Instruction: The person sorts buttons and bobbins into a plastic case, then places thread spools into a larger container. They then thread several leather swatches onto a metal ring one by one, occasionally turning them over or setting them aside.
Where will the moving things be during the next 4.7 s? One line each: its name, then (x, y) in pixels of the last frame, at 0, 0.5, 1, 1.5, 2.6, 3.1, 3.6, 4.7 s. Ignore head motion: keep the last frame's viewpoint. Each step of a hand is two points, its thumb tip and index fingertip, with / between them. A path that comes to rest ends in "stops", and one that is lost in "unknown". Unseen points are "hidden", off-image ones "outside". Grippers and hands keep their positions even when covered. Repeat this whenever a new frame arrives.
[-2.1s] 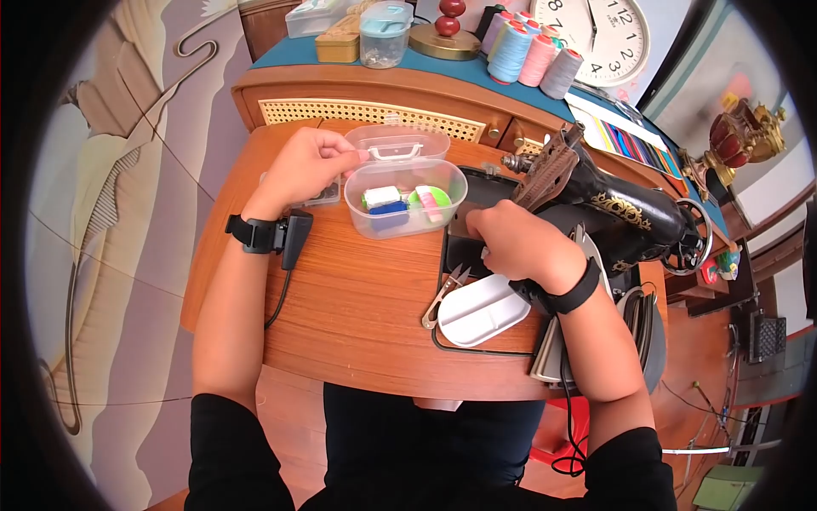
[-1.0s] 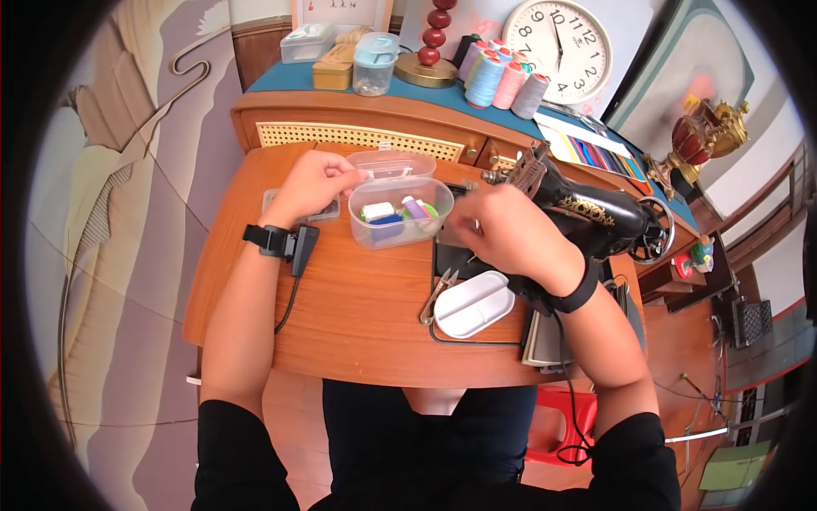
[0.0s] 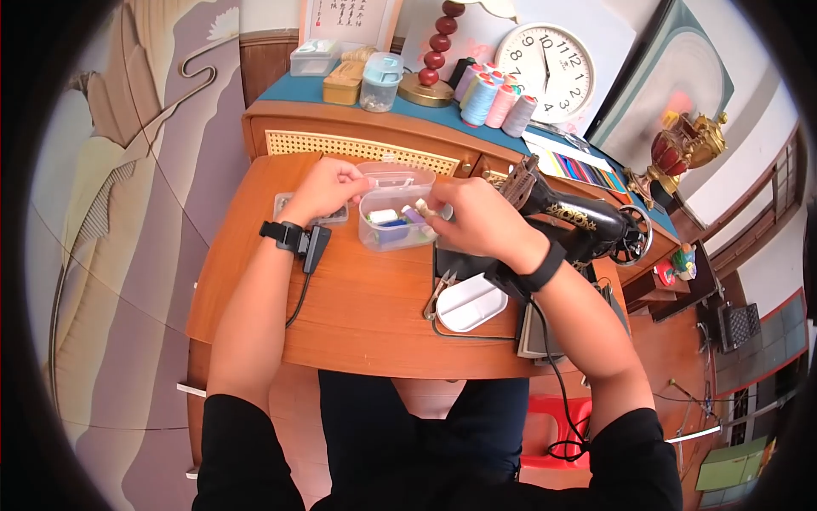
white oval divided tray: (471, 303) (465, 311) (427, 196) (397, 219) (403, 204) (399, 207) (397, 211) (413, 215)
metal thread snips: (438, 294) (438, 294) (438, 294) (438, 294) (438, 294) (438, 294) (438, 294) (427, 307)
left hand: (372, 183)/(364, 191) (373, 184)/(364, 192) (371, 178)/(361, 189) (361, 163)/(352, 176) (358, 167)/(351, 176) (358, 168)/(351, 176) (359, 169)/(352, 177) (352, 171)/(346, 179)
right hand: (435, 226)/(440, 212) (489, 325)/(467, 288) (448, 234)/(436, 190) (411, 245)/(396, 211) (420, 231)/(401, 218) (415, 241)/(394, 226) (406, 244)/(394, 209) (440, 309)/(433, 298)

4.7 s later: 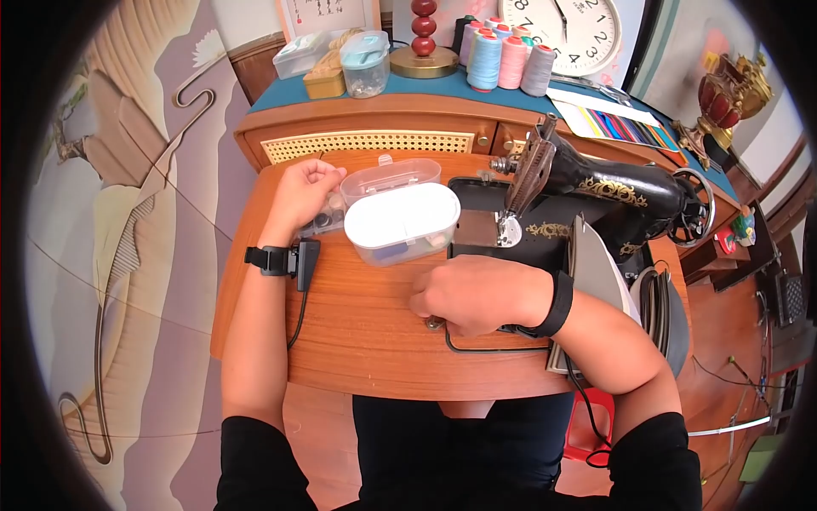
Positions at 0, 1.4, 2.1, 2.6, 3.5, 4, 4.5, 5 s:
clear plastic sewing box with hinged lid: (401, 226) (402, 222) (392, 226) (386, 203) (389, 155) stops
white oval divided tray: (402, 213) (402, 213) (392, 223) (387, 198) (388, 147) stops
metal thread snips: (435, 321) (399, 204) (406, 203) hidden hidden hidden hidden hidden
bunch of leather swatches on a metal ring: (600, 281) (600, 281) (600, 281) (600, 281) (593, 314) (582, 305) (553, 320) (556, 320)
gray leather swatch: hidden hidden hidden hidden (598, 332) (579, 316) (550, 330) (553, 328)
left hand: (342, 171)/(338, 181) (327, 150)/(330, 146) (386, 215)/(393, 188) (388, 233)/(389, 168) (402, 226)/(391, 201) (540, 317)/(530, 282) (545, 344)/(545, 301) (550, 354)/(542, 311)
right hand: (451, 321)/(442, 309) (454, 168)/(452, 156) (420, 220)/(418, 191) (426, 214)/(434, 191) (596, 276)/(609, 240) (587, 309)/(609, 264) (578, 305)/(595, 262) (579, 306)/(596, 268)

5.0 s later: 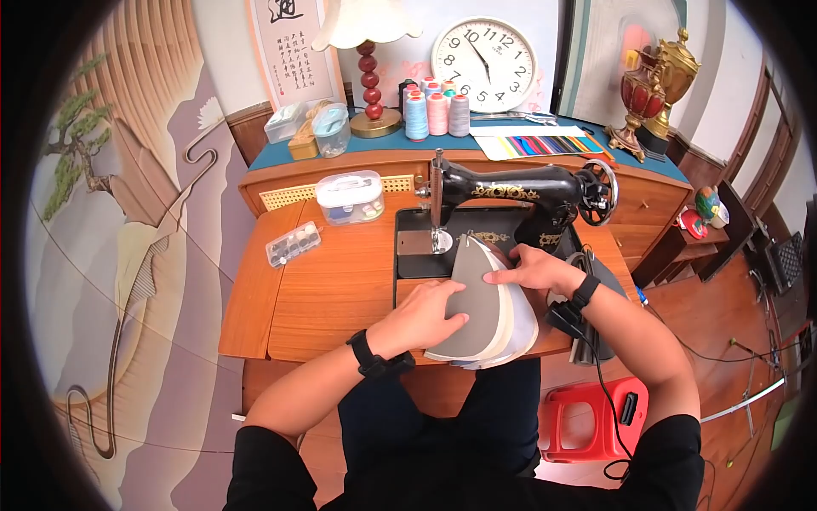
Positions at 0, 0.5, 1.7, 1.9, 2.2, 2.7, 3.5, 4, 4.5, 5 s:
bunch of leather swatches on a metal ring: (492, 307) (489, 310) (467, 294) (466, 298) (465, 301) stops
gray leather swatch: (474, 303) (463, 316) (422, 301) (423, 303) (427, 301) (428, 302) (427, 300) (422, 302) (428, 297) (426, 296)
left hand: (466, 317)/(459, 288) (463, 288)/(449, 276) (435, 216)/(441, 223) (432, 220)/(439, 227) (436, 222)/(444, 229) (435, 223)/(441, 230) (426, 222)/(435, 226) (432, 230)/(439, 229) (439, 244)/(439, 239) (440, 241)/(442, 244)
right hand: (487, 280)/(516, 258) (480, 285)/(499, 259) (460, 211)/(464, 219) (455, 218)/(458, 222) (456, 222)/(448, 221) (454, 221)/(448, 224) (460, 226)/(450, 223) (467, 210)/(453, 236) (471, 209)/(459, 238) (465, 212)/(456, 235)

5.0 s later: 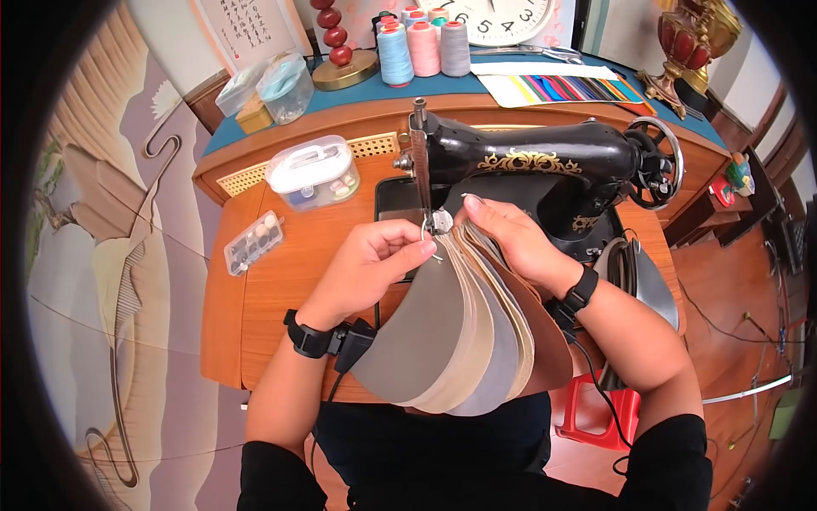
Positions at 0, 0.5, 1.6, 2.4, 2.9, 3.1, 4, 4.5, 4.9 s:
bunch of leather swatches on a metal ring: (475, 326) (475, 326) (479, 337) (478, 340) (484, 346) (480, 348) (472, 351) (470, 349) (476, 346)
gray leather swatch: (412, 332) (408, 325) (408, 327) (402, 332) (403, 325) (391, 318) (338, 326) (339, 264) (339, 264)
cream white leather swatch: hidden hidden hidden hidden hidden (410, 382) (414, 359) (410, 359) (417, 358)
left hand: (430, 249)/(434, 250) (422, 253)/(424, 256) (425, 239)/(424, 251) (423, 246)/(427, 254) (414, 232)/(420, 234) (389, 221)/(396, 226) (337, 293)/(317, 282) (368, 288)/(356, 273) (438, 307)/(429, 291)
right hand: (468, 198)/(456, 232) (479, 194)/(464, 232) (451, 229)/(456, 255) (457, 226)/(453, 259) (451, 245)/(458, 266) (451, 242)/(461, 263) (458, 230)/(462, 258) stops

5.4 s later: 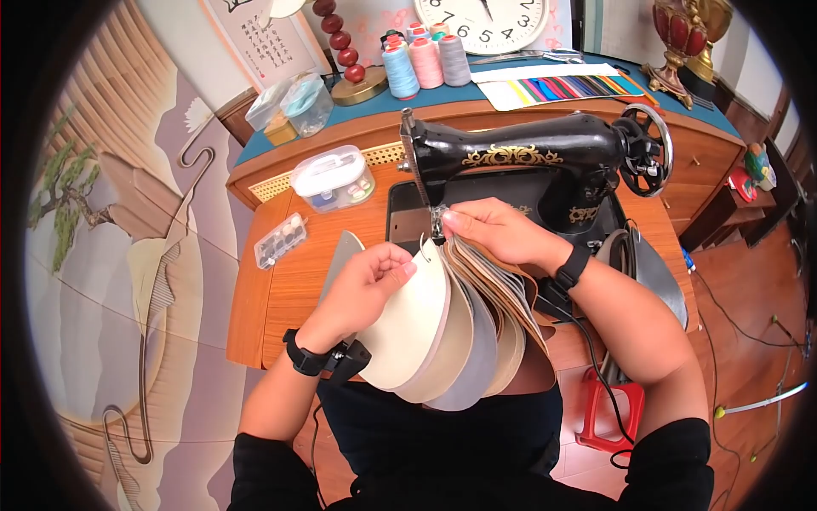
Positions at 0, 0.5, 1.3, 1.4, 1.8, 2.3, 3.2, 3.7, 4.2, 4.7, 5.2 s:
bunch of leather swatches on a metal ring: (468, 327) (471, 328) (482, 327) (482, 328) (480, 328) (464, 329) (460, 329) (467, 329) (470, 329) (480, 329) (489, 329)
cream white leather swatch: (408, 322) (406, 310) (420, 309) (420, 310) (393, 302) (346, 306) (350, 300) (340, 279) stops
beige leather swatch: (448, 355) (447, 354) (446, 376) (445, 377) (449, 346) (424, 345) (421, 346) (428, 347) (423, 344) (415, 330) (426, 313)
left hand: (415, 268)/(416, 269) (408, 249)/(411, 255) (412, 234)/(420, 241) (413, 235)/(422, 238) (360, 241)/(366, 243) (322, 255)/(312, 249) (352, 272)/(341, 265) (440, 294)/(436, 280) (427, 283)/(421, 285) (406, 266)/(409, 272) (406, 246)/(413, 257)

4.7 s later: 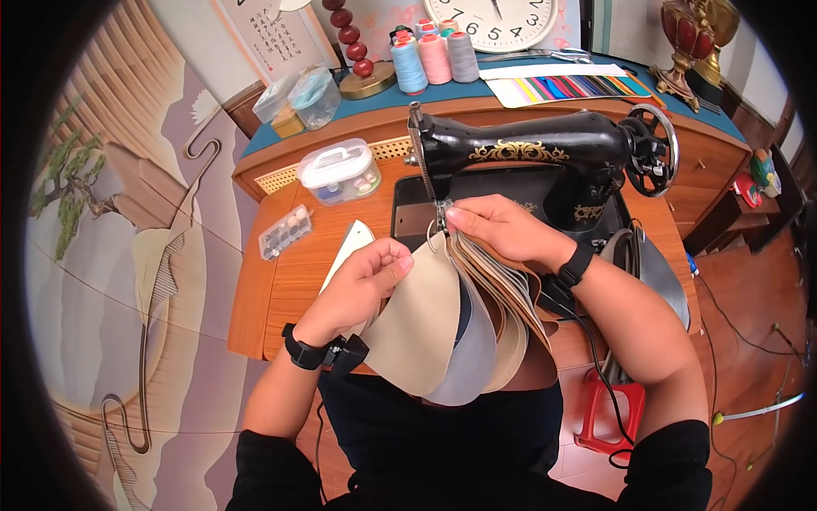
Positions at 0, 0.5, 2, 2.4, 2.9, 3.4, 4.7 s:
bunch of leather swatches on a metal ring: (483, 323) (492, 324) (471, 324) (469, 323) (473, 323) (470, 324) (462, 317)
beige leather swatch: (419, 322) (430, 305) (351, 283) (342, 253) stops
left hand: (410, 258)/(414, 265) (412, 238)/(418, 249) (344, 264)/(329, 258) (413, 278)/(410, 258) (443, 275)/(441, 265) (442, 275)/(439, 264) (429, 241)/(435, 244)

